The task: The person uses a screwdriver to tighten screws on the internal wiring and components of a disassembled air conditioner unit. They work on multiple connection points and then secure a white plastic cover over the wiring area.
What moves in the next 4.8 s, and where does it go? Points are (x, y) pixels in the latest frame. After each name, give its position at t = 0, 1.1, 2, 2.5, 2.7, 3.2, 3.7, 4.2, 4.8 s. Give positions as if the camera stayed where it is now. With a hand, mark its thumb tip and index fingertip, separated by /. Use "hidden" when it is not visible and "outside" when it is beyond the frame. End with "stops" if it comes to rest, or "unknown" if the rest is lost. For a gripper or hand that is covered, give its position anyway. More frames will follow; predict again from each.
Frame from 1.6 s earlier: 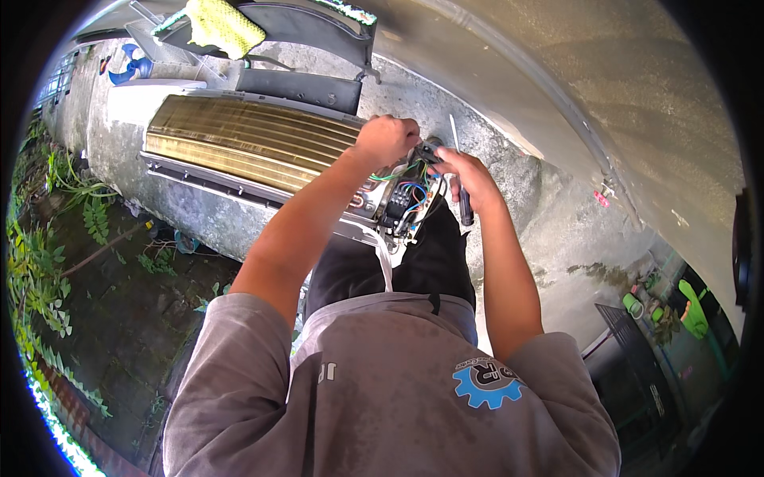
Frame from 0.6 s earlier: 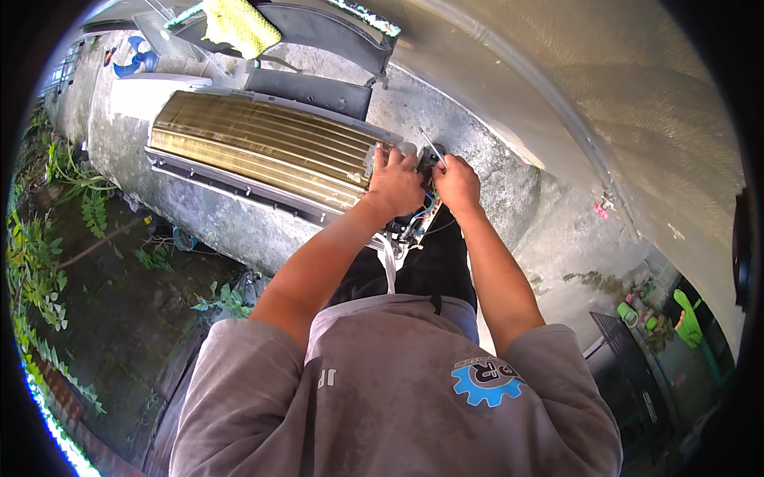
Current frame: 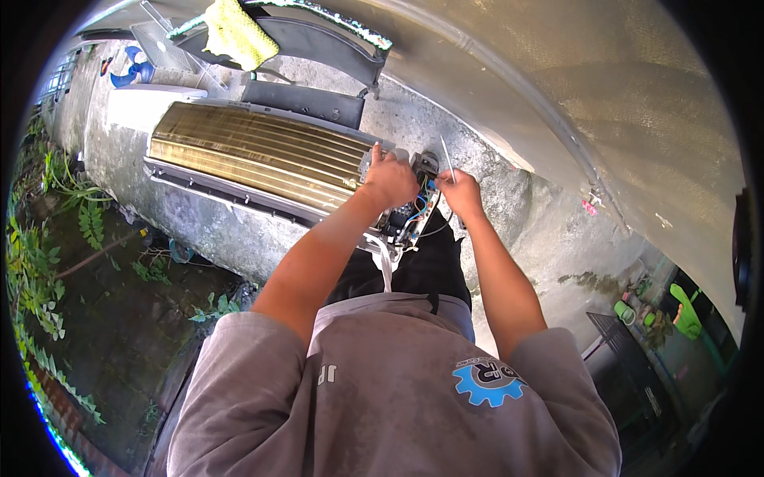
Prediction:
screwdriver with dark translucent handle: (454, 180) (436, 194) (442, 223) (433, 213) (426, 218) (457, 220) (450, 184) (435, 191) (431, 204)
left hand: (414, 186)/(403, 179) (420, 195)/(408, 175) (423, 194)/(410, 174) (419, 205)/(411, 183) (412, 208)/(410, 186) (421, 195)/(412, 176) (420, 202)/(410, 179) (408, 198)/(410, 191) (422, 202)/(410, 183)
right hand: (433, 181)/(440, 179) (421, 197)/(426, 200) (433, 217)/(439, 215) (419, 214)/(416, 208) (413, 220)/(410, 211) (441, 216)/(439, 201) (432, 192)/(435, 182) (420, 193)/(424, 192) (425, 204)/(428, 202)

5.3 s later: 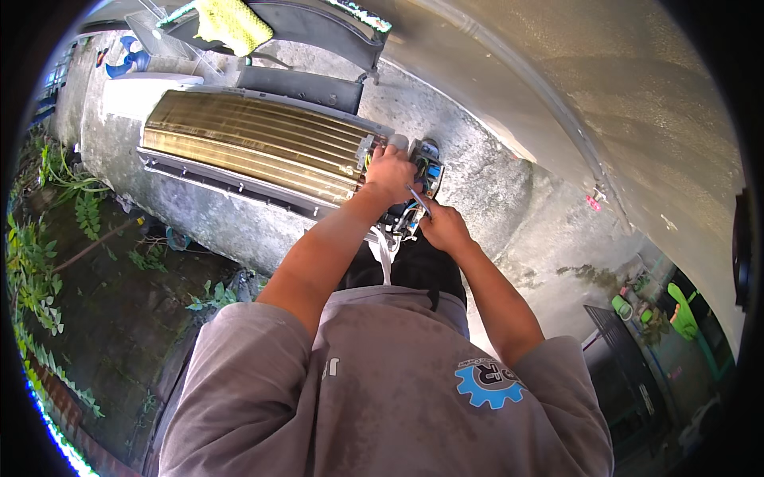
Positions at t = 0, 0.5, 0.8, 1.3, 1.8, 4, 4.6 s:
screwdriver with dark translucent handle: (425, 209) (425, 205) (421, 209) (419, 213) (427, 209) (529, 329) (496, 349)
left hand: (417, 190)/(407, 175) (418, 187)/(404, 169) (419, 194)/(404, 174) (423, 188)/(408, 169) (380, 146)/(379, 135) (395, 387)/(395, 384) (349, 388)/(356, 383)
right hand: (426, 219)/(417, 192) (419, 221)/(421, 191) (405, 213)/(408, 192) (409, 221)/(418, 192) (410, 212)/(411, 193) (514, 335)/(507, 334) (483, 358)/(476, 351)

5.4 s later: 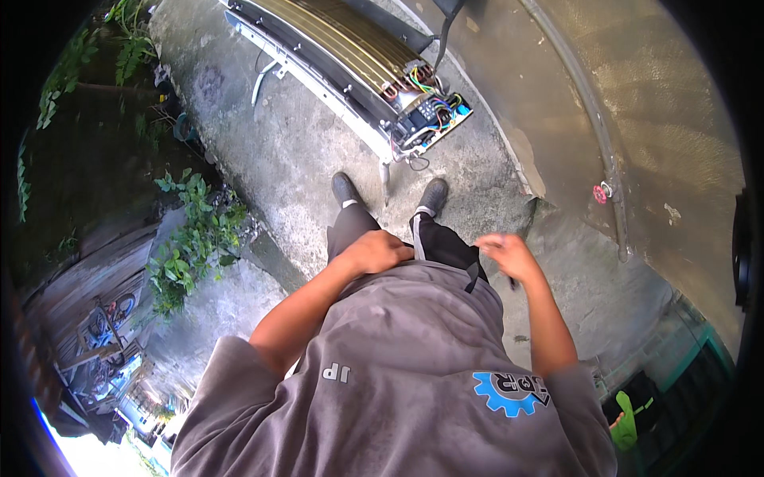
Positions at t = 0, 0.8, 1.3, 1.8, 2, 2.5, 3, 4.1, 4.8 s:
screwdriver with dark translucent handle: (506, 258) (514, 286) (512, 284) (475, 220) (447, 220) (595, 251) (643, 303) (464, 225) (463, 181)
black cable tie: hidden hidden hidden hidden hidden hidden hidden (421, 199) (396, 177)
left hand: (405, 256)/(399, 256) (429, 249)/(420, 244) (322, 215)/(318, 222) (284, 198)/(282, 206) (284, 139)/(275, 156) (376, 185)/(373, 186) (387, 181)/(382, 180) (421, 213)/(425, 216) (362, 182)/(353, 186)
right hand: (481, 256)/(476, 250) (489, 276)/(487, 269) (493, 278)/(492, 278) (470, 220)/(472, 210) (440, 222)/(442, 215) (583, 246)/(565, 241) (669, 387)/(673, 369) (451, 198)/(443, 205) (455, 168)/(452, 175)

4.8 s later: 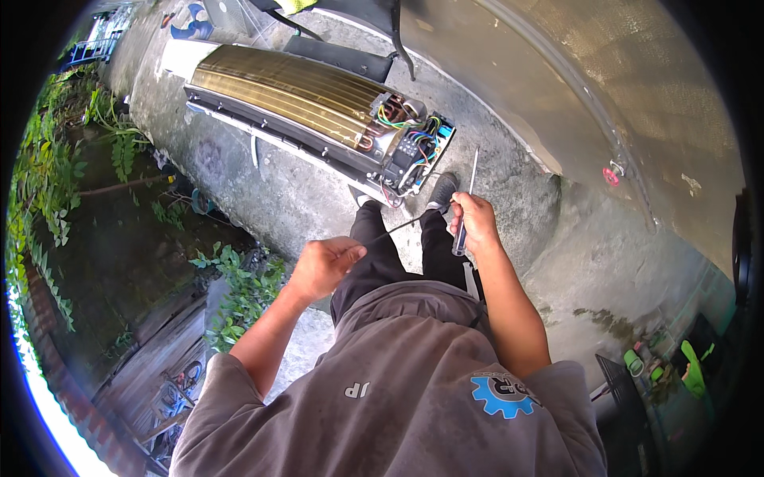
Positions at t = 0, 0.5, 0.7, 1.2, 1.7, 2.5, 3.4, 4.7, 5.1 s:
screwdriver with dark translucent handle: (467, 205) (424, 209) (422, 206) (434, 138) (457, 118) (447, 116) (457, 132) stops
black cable tie: (398, 228) (381, 198) (320, 160) (350, 134) hidden hidden hidden hidden hidden
left hand: (363, 249)/(358, 251) (336, 198)/(344, 200) (295, 168)/(307, 175) (329, 146)/(335, 146) (394, 147)/(394, 125) (417, 133)/(425, 128) (431, 146)/(424, 129) stops
right hand: (454, 194)/(454, 202) (429, 221)/(419, 206) (415, 225)/(415, 204) (418, 147)/(417, 144) (441, 128)/(449, 125) (437, 123)/(436, 115) (449, 137)/(447, 130) (436, 129)/(445, 129) (438, 135)/(442, 129)

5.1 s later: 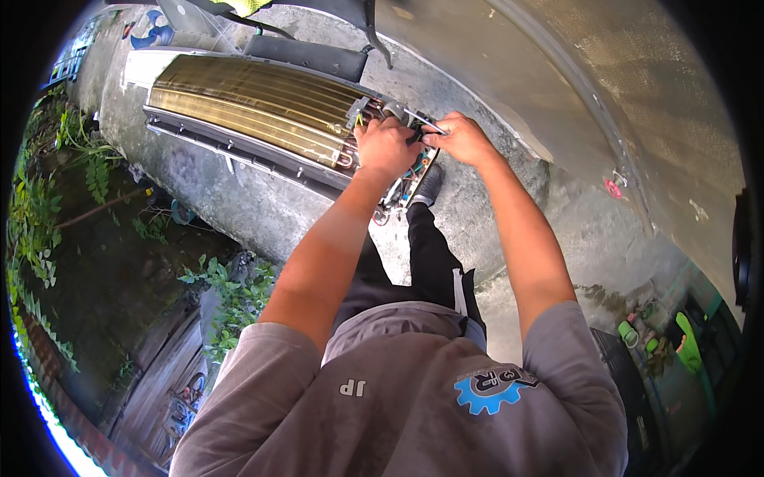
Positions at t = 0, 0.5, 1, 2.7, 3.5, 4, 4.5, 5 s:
screwdriver with dark translucent handle: (439, 130) (436, 125) (431, 118) (442, 132) (424, 154) (436, 148) (430, 156) (431, 149)
left hand: (420, 149)/(409, 135) (421, 150)/(408, 136) (417, 152)/(408, 136) (402, 165)/(409, 137) (405, 161)/(411, 133) (414, 154)/(408, 133) stops
right hand: (424, 140)/(427, 131) (420, 136)/(424, 132) (422, 133)/(433, 123) (423, 137)/(437, 129) (418, 158)/(418, 147) (424, 157)/(426, 147) (417, 168)/(428, 148) (418, 166)/(427, 126)

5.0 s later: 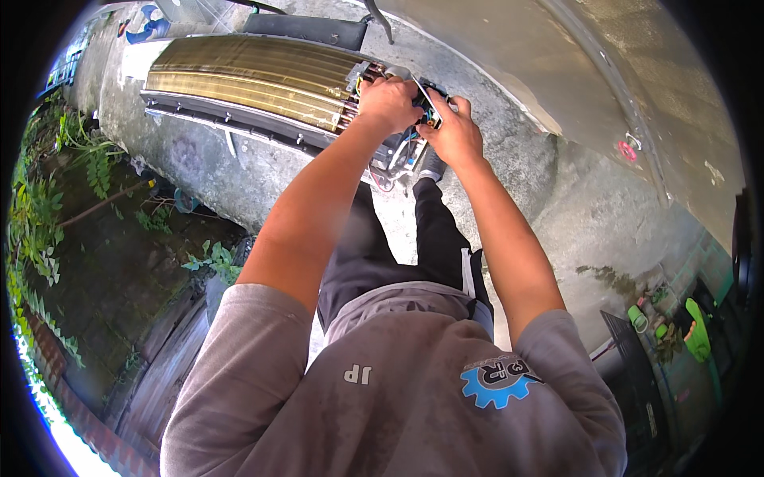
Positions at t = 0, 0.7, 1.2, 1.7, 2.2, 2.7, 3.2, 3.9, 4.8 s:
screwdriver with dark translucent handle: (436, 113) (449, 103) (449, 177) (438, 170) (438, 169) (432, 170) (444, 192) (437, 224) (457, 128)
thin red and white wire: (380, 181) (380, 181) (380, 181) (380, 181) (380, 181) (380, 181) (380, 181) (404, 199) (397, 155)
left hand: (418, 114)/(410, 99) (401, 127)/(400, 116) (399, 154)/(399, 149) (407, 148)/(403, 149) (406, 149)/(406, 148) (406, 153)/(410, 151) (374, 199)/(381, 182) (375, 197)/(382, 188) (426, 105)/(427, 99)
right hand: (423, 131)/(431, 90) (433, 117)/(439, 92) (431, 168)/(429, 165) (416, 159)/(423, 151) (414, 159)/(421, 153) (420, 163)/(416, 156) (429, 191)/(422, 187) (438, 187)/(434, 189) (437, 108)/(434, 109)

